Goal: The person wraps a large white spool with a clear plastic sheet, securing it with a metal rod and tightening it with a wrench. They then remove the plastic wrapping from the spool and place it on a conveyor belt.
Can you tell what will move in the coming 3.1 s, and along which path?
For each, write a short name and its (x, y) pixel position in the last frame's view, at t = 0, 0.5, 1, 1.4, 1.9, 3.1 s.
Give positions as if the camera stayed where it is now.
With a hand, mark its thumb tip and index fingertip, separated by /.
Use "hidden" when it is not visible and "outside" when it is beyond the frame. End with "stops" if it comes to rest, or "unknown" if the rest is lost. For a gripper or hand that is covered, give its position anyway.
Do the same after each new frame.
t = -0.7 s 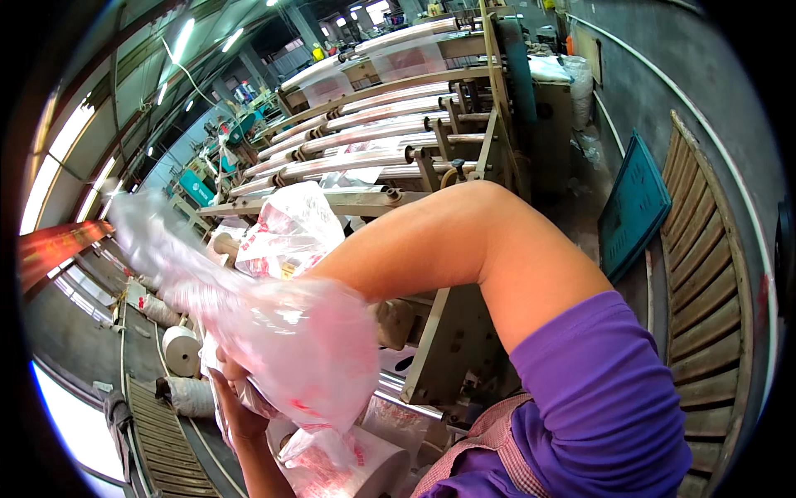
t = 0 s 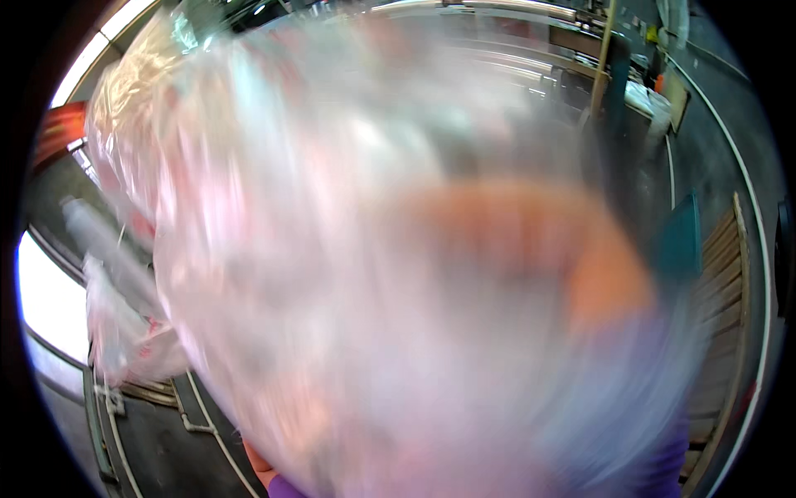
translucent plastic sheet with red print: (323, 261) (239, 277) (239, 274) (228, 285) (255, 335) (284, 369)
left hand: (212, 324)/(219, 281) (254, 309)/(256, 296) (249, 330)/(252, 328) (270, 328)/(238, 306) (271, 324)/(256, 305) (224, 284)/(219, 271)
right hand: (241, 294)/(246, 299) (286, 361)/(299, 349) (266, 294)/(284, 314) (263, 337)/(254, 320) (265, 295)/(250, 288) (284, 349)/(282, 340)

